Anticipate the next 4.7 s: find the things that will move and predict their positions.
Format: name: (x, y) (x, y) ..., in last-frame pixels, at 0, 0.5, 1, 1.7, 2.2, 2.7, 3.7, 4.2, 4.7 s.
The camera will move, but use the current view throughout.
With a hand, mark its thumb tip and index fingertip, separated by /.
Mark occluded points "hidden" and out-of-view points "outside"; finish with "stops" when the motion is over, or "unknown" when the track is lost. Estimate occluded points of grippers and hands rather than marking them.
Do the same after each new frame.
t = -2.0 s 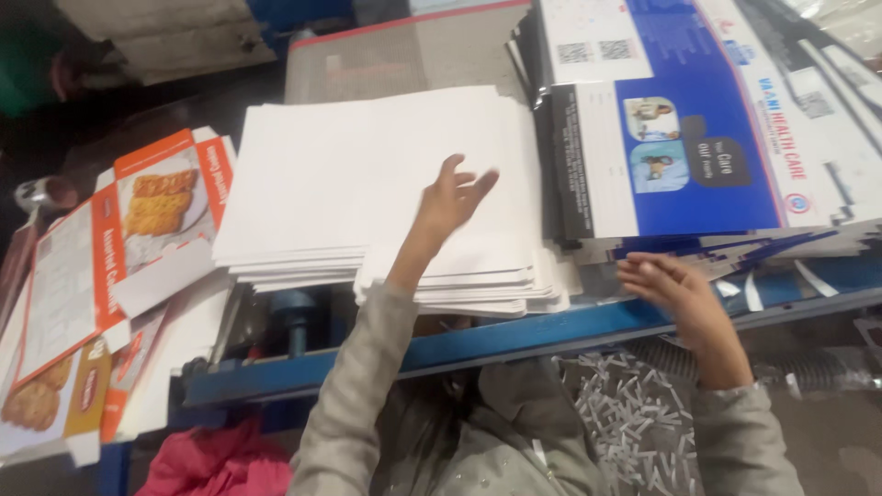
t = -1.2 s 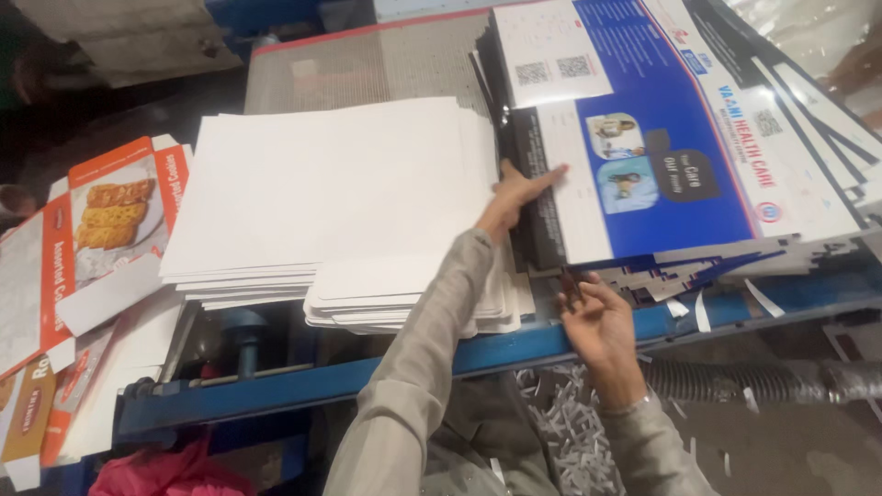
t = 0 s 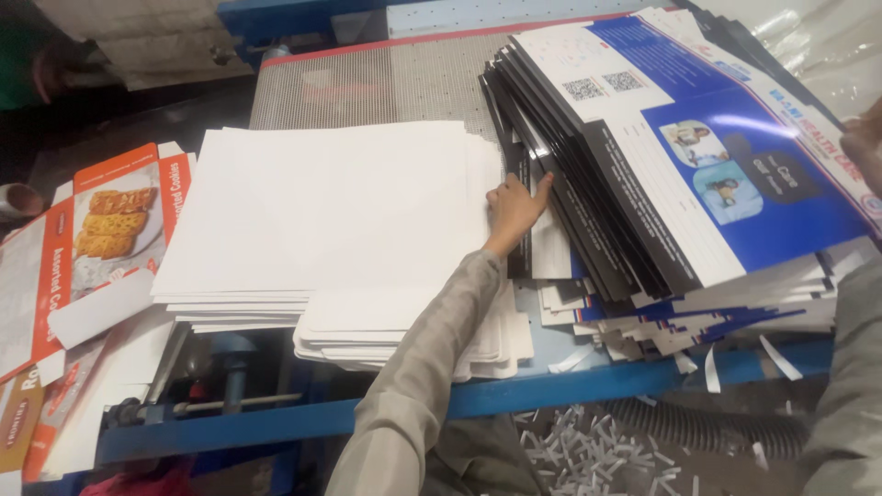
stack of blue and white printed folders: (689, 172) (685, 167) (693, 166) (678, 170) (676, 168) (700, 162) (685, 165) (678, 173) (628, 185)
left hand: (554, 177)/(512, 183) (591, 131)/(558, 174) (548, 152)/(523, 191) (570, 90)/(519, 102) (604, 120)/(546, 129) (578, 137)/(561, 157) (594, 227)/(593, 234) (489, 313)/(484, 283) (408, 360)/(384, 305)
right hand: (818, 170)/(815, 171) (784, 186)/(785, 184) (781, 177)/(787, 174) (774, 186)/(795, 174) (786, 118)/(802, 113) (744, 135)/(806, 99) (609, 185)/(643, 146) (588, 209)/(612, 166) (461, 352)/(457, 306)

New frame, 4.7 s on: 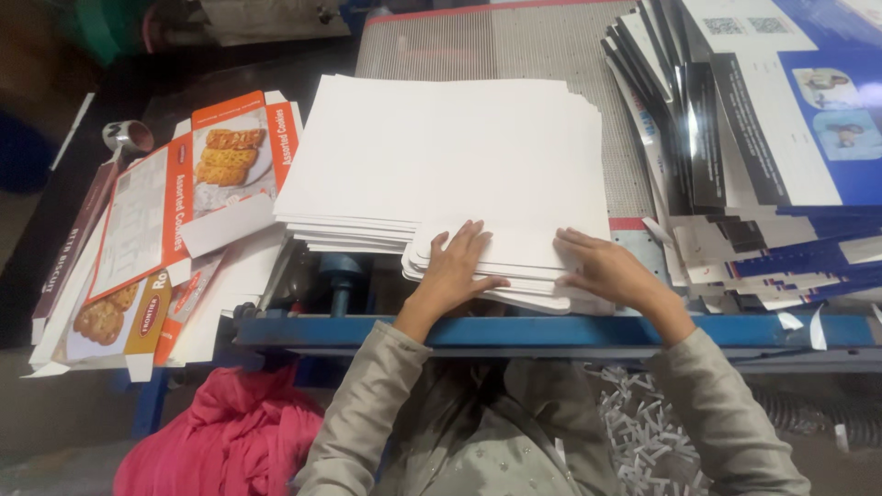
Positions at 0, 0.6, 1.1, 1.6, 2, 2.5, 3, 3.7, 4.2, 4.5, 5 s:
printed folder with white inside: (438, 154) (437, 153) (432, 151) (426, 155) (428, 154) (427, 153) (423, 153) (424, 152) (421, 151) (423, 152) (416, 154)
left hand: (507, 285)/(484, 234) (561, 273)/(543, 242) (533, 221)/(528, 215) (533, 221)/(542, 211) (534, 211)/(546, 198) (539, 213)/(543, 203) (536, 217)/(543, 209) (537, 215)/(548, 202) (543, 216)/(549, 207) (542, 209)/(546, 200) (546, 205)/(536, 203)
right hand: (559, 282)/(559, 239) (565, 265)/(574, 254) (551, 212)/(549, 204) (559, 208)/(554, 207) (553, 205)/(553, 194) (550, 204)/(553, 198) (554, 207)/(561, 204) (556, 204)/(554, 197) (551, 205)/(558, 202) (589, 205)/(594, 206) (631, 269)/(633, 255)

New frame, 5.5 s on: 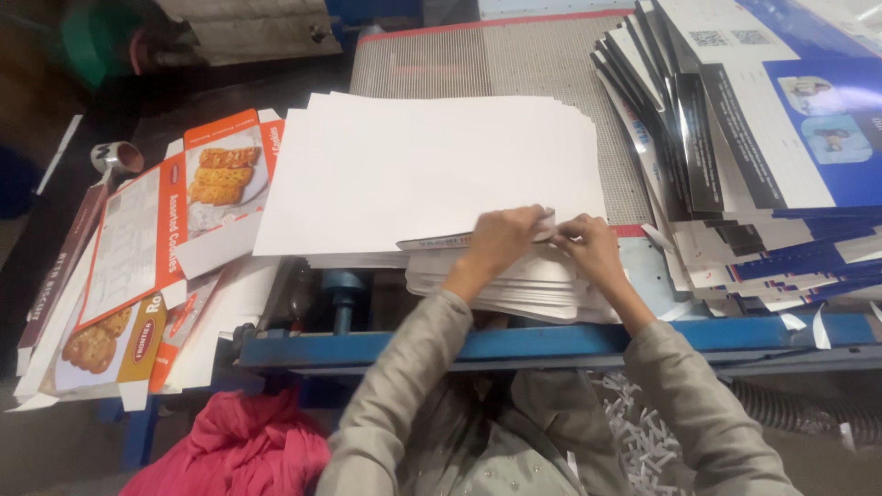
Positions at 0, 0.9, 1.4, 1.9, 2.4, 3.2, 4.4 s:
printed folder with white inside: (420, 179) (421, 190) (423, 186) (427, 186) (440, 181) outside (795, 111)
left hand: (551, 225)/(542, 216) (500, 240)/(498, 198) (503, 231)/(500, 193) (495, 231)/(481, 201) (466, 224)/(472, 209) (732, 91)/(738, 58) (522, 281)/(497, 233)
right hand: (556, 234)/(557, 228) (474, 228)/(472, 191) (495, 196)/(500, 162) (518, 261)/(522, 229) (555, 211)/(544, 207) (840, 163)/(843, 131) (585, 278)/(569, 241)

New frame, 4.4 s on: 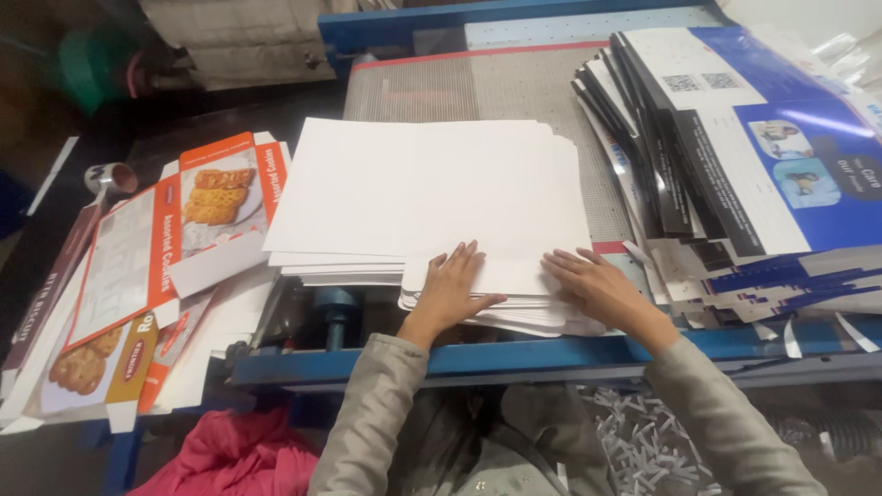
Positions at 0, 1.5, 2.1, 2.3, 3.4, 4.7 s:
printed folder with white inside: (420, 193) (401, 180) (396, 181) (397, 184) (396, 186) (404, 201)
left hand: (503, 300)/(478, 254) (512, 244)/(515, 235) (510, 251)/(520, 236) (509, 249)/(519, 235) (508, 241)/(513, 230) (475, 245)/(466, 216)
right hand: (562, 296)/(546, 261) (528, 232)/(529, 223) (522, 236)/(525, 230) (529, 235)/(533, 231) (542, 234)/(551, 233) (546, 258)/(545, 258)

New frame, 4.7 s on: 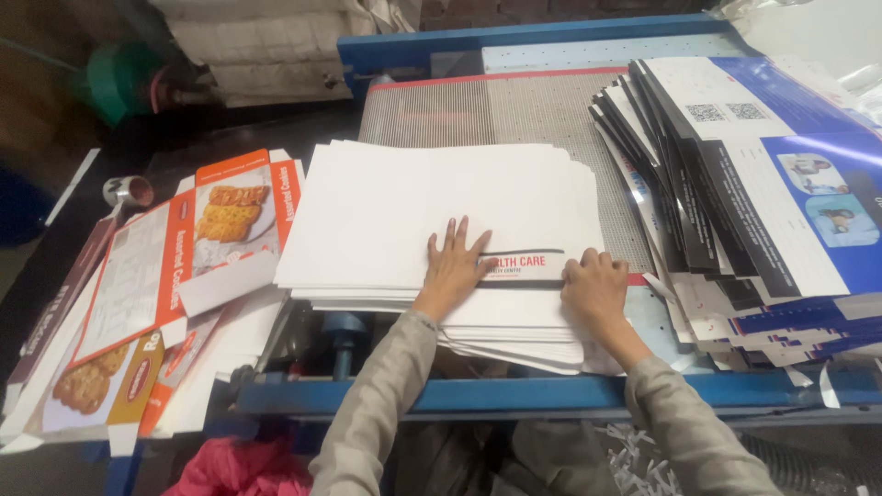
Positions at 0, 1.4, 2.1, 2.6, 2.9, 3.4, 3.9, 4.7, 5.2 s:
printed folder with white inside: (427, 216) (426, 210) (431, 222) (433, 230) (565, 153) (612, 123) (670, 106) (791, 164) (772, 166)
left hand: (497, 261)/(488, 230) (493, 258)/(487, 227) (521, 287)/(511, 283) (398, 269)/(402, 255) (414, 178)/(422, 161) (446, 155)/(451, 142) (396, 38)/(407, 43) (508, 310)/(489, 265) (521, 333)/(502, 283)
right hand: (570, 276)/(570, 276) (510, 247)/(510, 222) (542, 289)/(542, 278) (585, 254)/(567, 249) (876, 79)/(800, 82) outside/(880, 43) (665, 305)/(671, 304) (842, 271)/(820, 233) (605, 316)/(589, 290)

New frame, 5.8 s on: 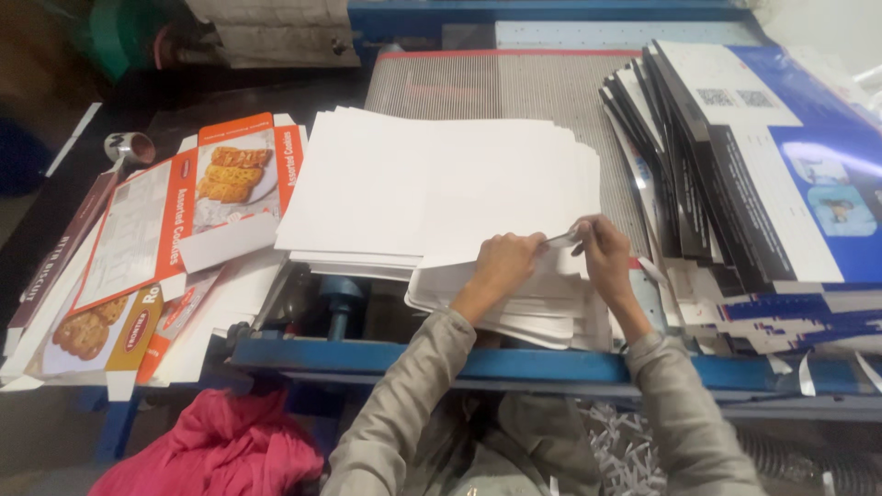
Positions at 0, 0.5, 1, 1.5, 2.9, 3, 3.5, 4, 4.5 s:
printed folder with white inside: (434, 190) (458, 127) (467, 125) (484, 116) (493, 102) (491, 103) (517, 93) (508, 101) (521, 74)
left hand: (543, 254)/(542, 248) (553, 276)/(532, 243) (547, 268)/(532, 249) (544, 250)/(526, 253) (556, 269)/(550, 240) (551, 259)/(548, 244) (539, 250)/(532, 246) (535, 255)/(536, 250) (539, 248)/(538, 244)
right hand: (577, 225)/(573, 228) (566, 258)/(565, 232) (571, 260)/(566, 229) (574, 256)/(568, 232) (567, 275)/(553, 225) (565, 271)/(552, 227) (551, 246)/(550, 239) (547, 251)/(547, 242) (553, 245)/(554, 234)

